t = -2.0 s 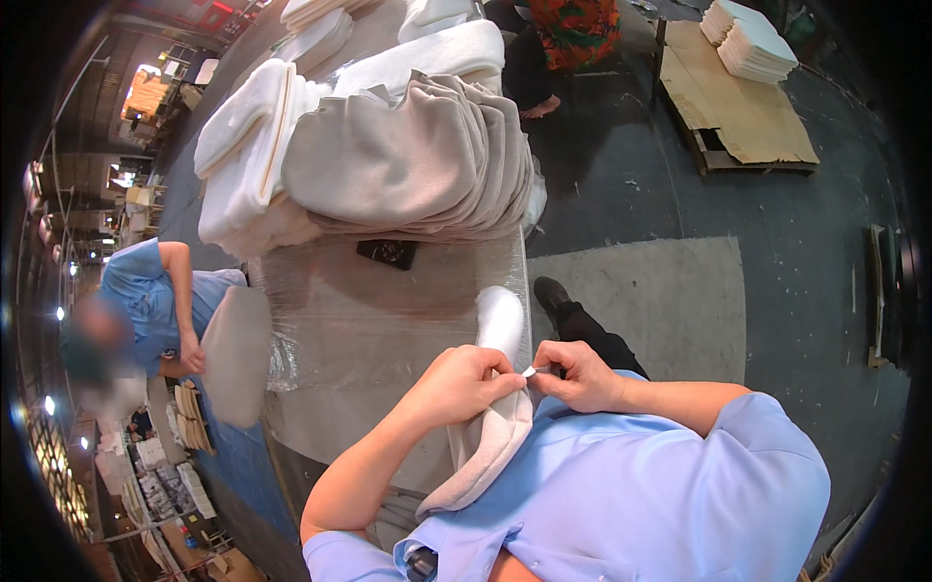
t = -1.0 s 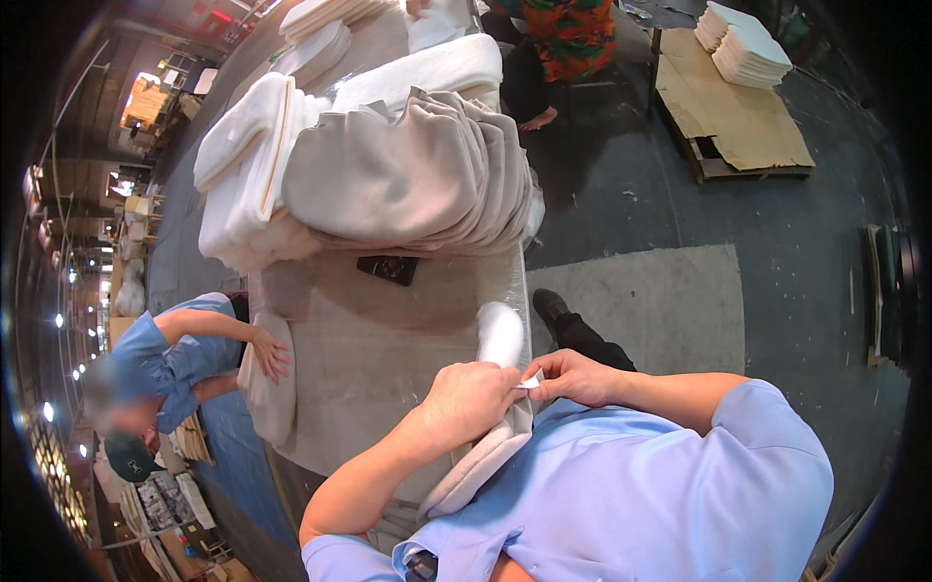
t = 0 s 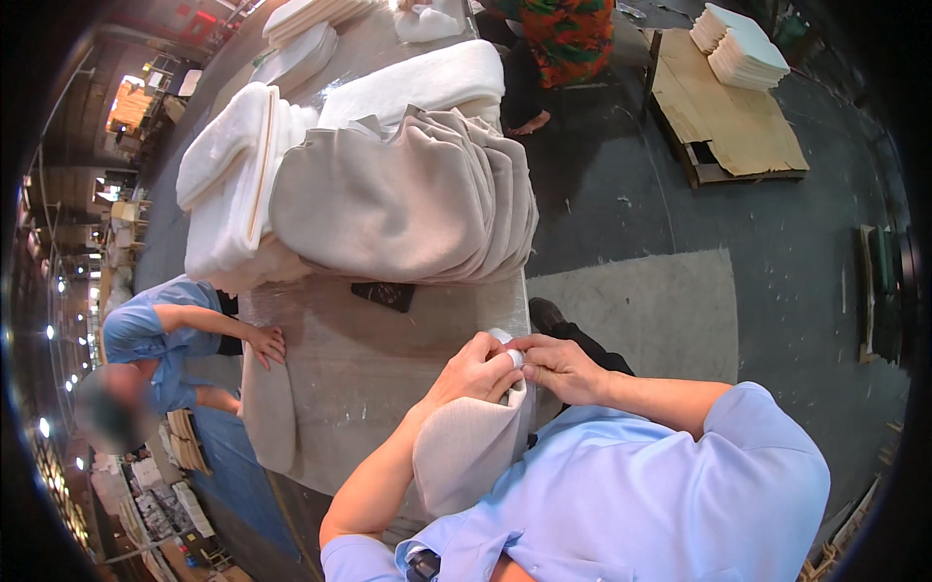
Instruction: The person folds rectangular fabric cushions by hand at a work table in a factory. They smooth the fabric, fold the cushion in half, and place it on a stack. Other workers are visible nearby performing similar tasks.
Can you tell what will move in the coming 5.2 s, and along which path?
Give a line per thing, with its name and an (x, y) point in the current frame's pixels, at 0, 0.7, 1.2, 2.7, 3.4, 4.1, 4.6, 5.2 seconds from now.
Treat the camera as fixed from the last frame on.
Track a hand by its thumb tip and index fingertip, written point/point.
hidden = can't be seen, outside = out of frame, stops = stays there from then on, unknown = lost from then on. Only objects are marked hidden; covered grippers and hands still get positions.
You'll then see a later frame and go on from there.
grey fabric cushion with white lining: (469, 441) (479, 416) (516, 410) (519, 430) (499, 437) (448, 445) (363, 417) (497, 425)
left hand: (519, 378)/(504, 375) (504, 340)/(507, 354) (539, 332)/(535, 342) (476, 441)/(476, 448) (433, 474)/(439, 474) (451, 462)/(440, 446) (335, 417)/(338, 402) (481, 408)/(481, 408)
right hand: (523, 371)/(517, 374) (507, 343)/(511, 357) (542, 335)/(534, 351) (566, 340)/(548, 323) (511, 283)/(499, 262) (448, 466)/(400, 448) (356, 441)/(332, 395) (532, 438)/(520, 420)

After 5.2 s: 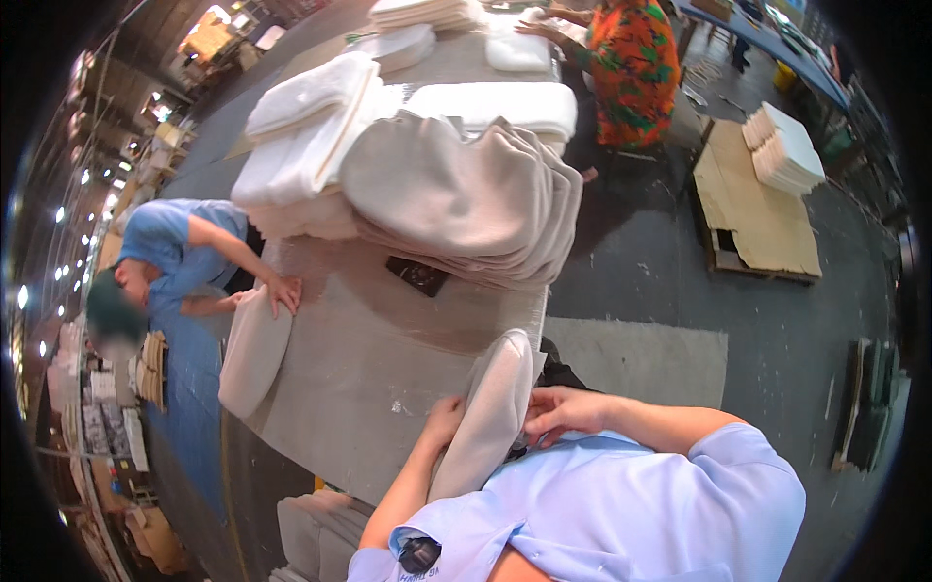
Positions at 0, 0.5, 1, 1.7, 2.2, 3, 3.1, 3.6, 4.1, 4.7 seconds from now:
grey fabric cushion with white lining: (488, 418) (506, 426) (514, 420) (507, 418) (513, 424) (514, 424) (511, 422) (521, 426) (523, 427) (525, 434)
left hand: (474, 402)/(473, 404) (494, 389)/(501, 395) (498, 378)/(495, 383) (501, 385)/(495, 383) (518, 394)/(509, 391) (524, 376)/(531, 373) (521, 375)/(528, 372) (525, 366)/(539, 372) (527, 365)/(535, 374) (533, 371)/(543, 376)
right hand: (524, 428)/(513, 414) (545, 354)/(543, 358) (516, 351)/(519, 350) (521, 352)/(522, 353) (530, 363)/(525, 379) (533, 359)/(528, 349) (530, 355)/(531, 347) (537, 357)/(534, 353) (540, 359)/(540, 360) (546, 363)/(543, 362)

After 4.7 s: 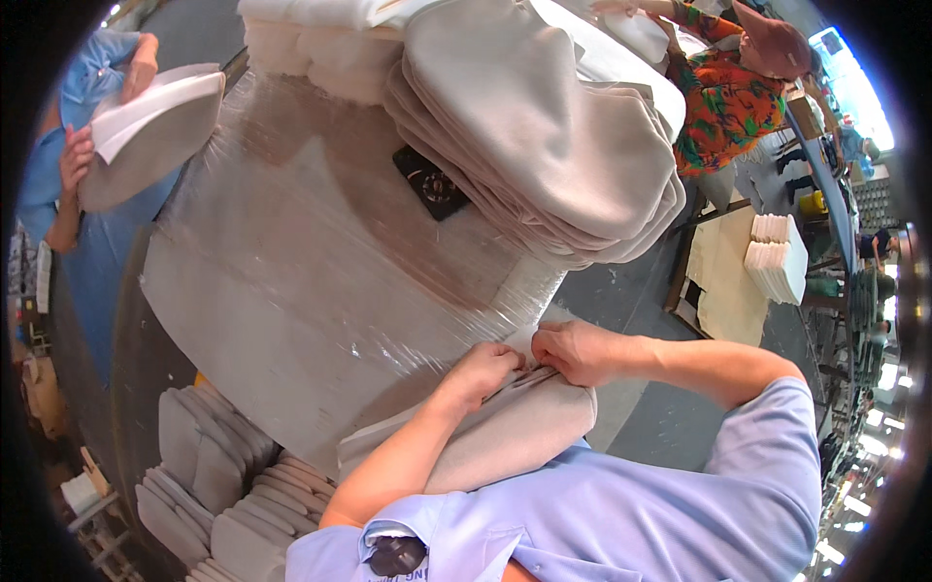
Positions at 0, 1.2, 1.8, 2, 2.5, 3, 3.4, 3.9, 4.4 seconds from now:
left hand: (521, 360)/(526, 367) (511, 355)/(505, 360) (502, 369)/(510, 369) (507, 352)/(504, 354) (523, 363)/(502, 389) (522, 364)/(522, 375) (513, 355)/(511, 356) (518, 356)/(514, 356) (513, 352)/(512, 348)
right hand: (547, 364)/(542, 361) (552, 346)/(542, 341) (556, 363)/(552, 362) (556, 365)/(553, 364) (556, 366)/(554, 363) (551, 363)/(549, 356) (549, 353)/(543, 347) (529, 341)/(520, 350) (525, 349)/(528, 351)

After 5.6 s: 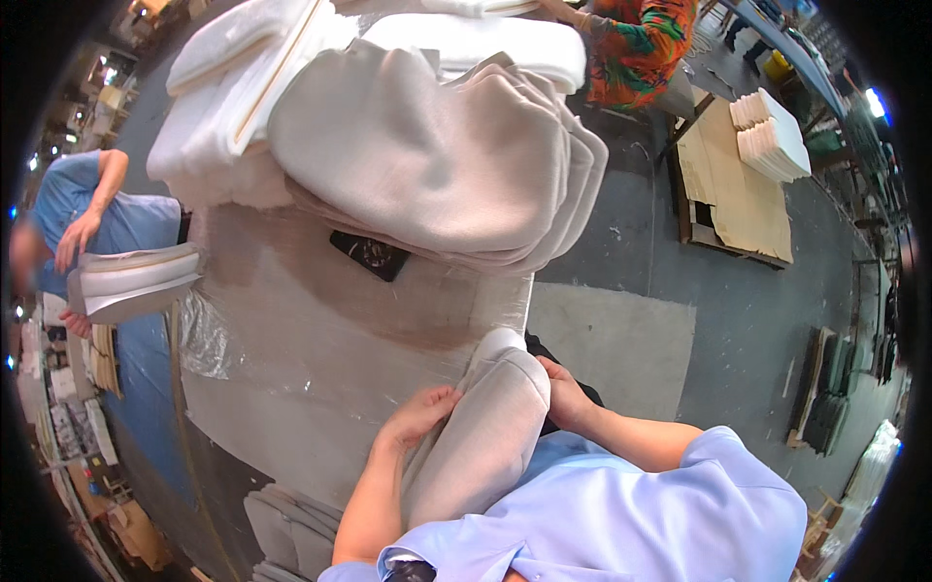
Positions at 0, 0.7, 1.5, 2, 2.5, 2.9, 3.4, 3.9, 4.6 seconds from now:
grey fabric cushion with white lining: (478, 434) (505, 412) (526, 409) (513, 403) (513, 397) (519, 398) (514, 400) (505, 401) (529, 402)
left hand: (463, 393)/(468, 403) (478, 370)/(467, 383) (494, 356)/(484, 370) (485, 353)/(475, 365) (486, 352)/(476, 365) (491, 347)/(481, 359) (491, 349)/(480, 361) (502, 354)/(503, 367) (508, 345)/(496, 358)
right hand: (520, 373)/(516, 369) (550, 312)/(508, 325) (512, 358)/(499, 359) (537, 320)/(494, 342) (492, 357)/(494, 351) (496, 359)/(500, 353) (501, 362)/(505, 355) (505, 360)/(510, 353) (505, 350)/(512, 344)

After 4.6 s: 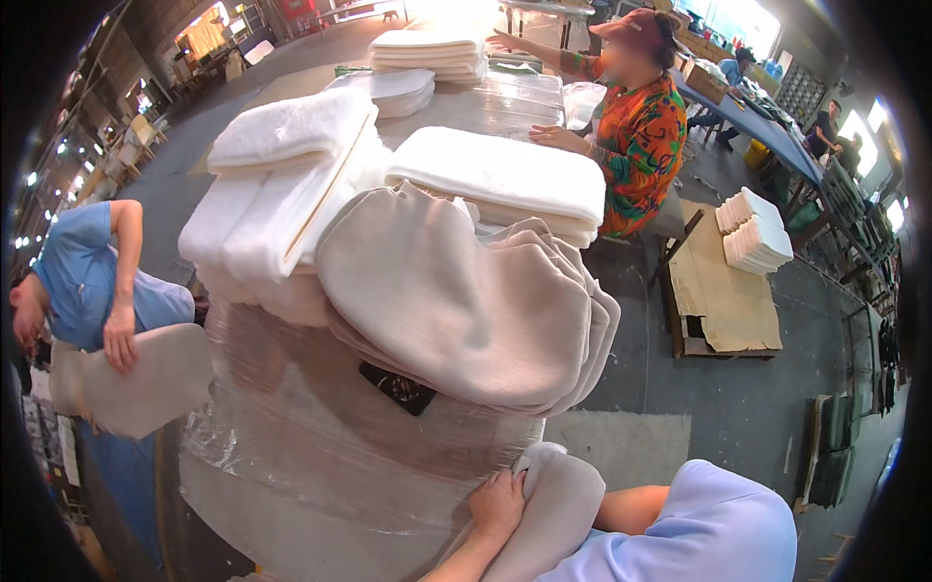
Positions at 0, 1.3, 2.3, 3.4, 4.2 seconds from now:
grey fabric cushion with white lining: (539, 521) (529, 535) (531, 543) (535, 539) (545, 541)
left hand: (522, 473)/(511, 484) (517, 493)/(514, 484) (525, 502)/(540, 489) (524, 506)/(548, 488) (533, 509)/(556, 494)
right hand: (516, 476)/(521, 470) (545, 441)/(538, 440) (549, 477)/(547, 478) (553, 482)/(547, 482) (563, 487)/(554, 485)

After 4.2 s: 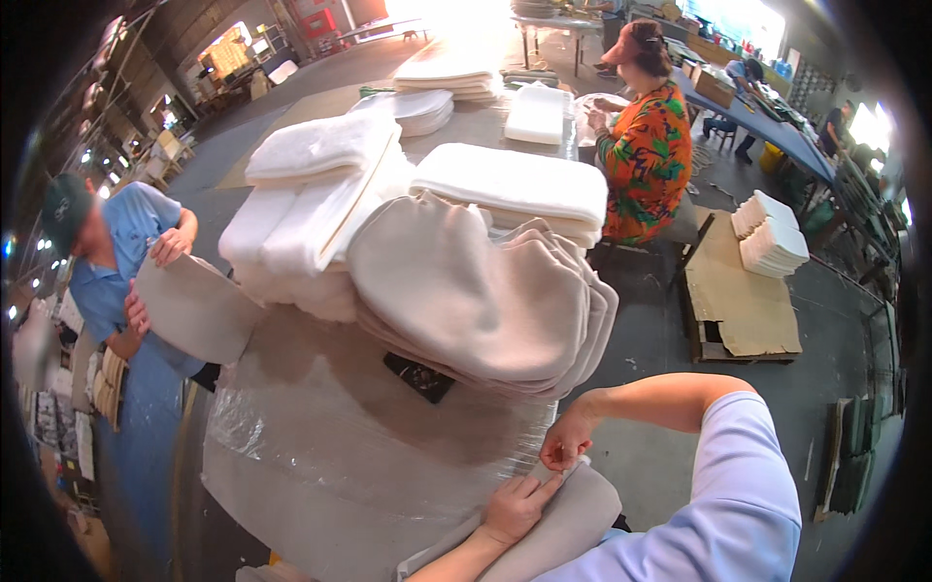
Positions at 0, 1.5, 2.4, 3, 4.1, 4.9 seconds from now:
left hand: (539, 494)/(560, 478) (550, 487)/(559, 478) (554, 481)/(553, 480) (551, 455)/(540, 460) (566, 455)/(559, 458) (563, 457)/(555, 457)
right hand: (568, 474)/(560, 472) (565, 474)/(557, 474) (562, 468)/(561, 470) (552, 452)/(558, 452) (575, 457)/(573, 458) (569, 458)/(573, 459)

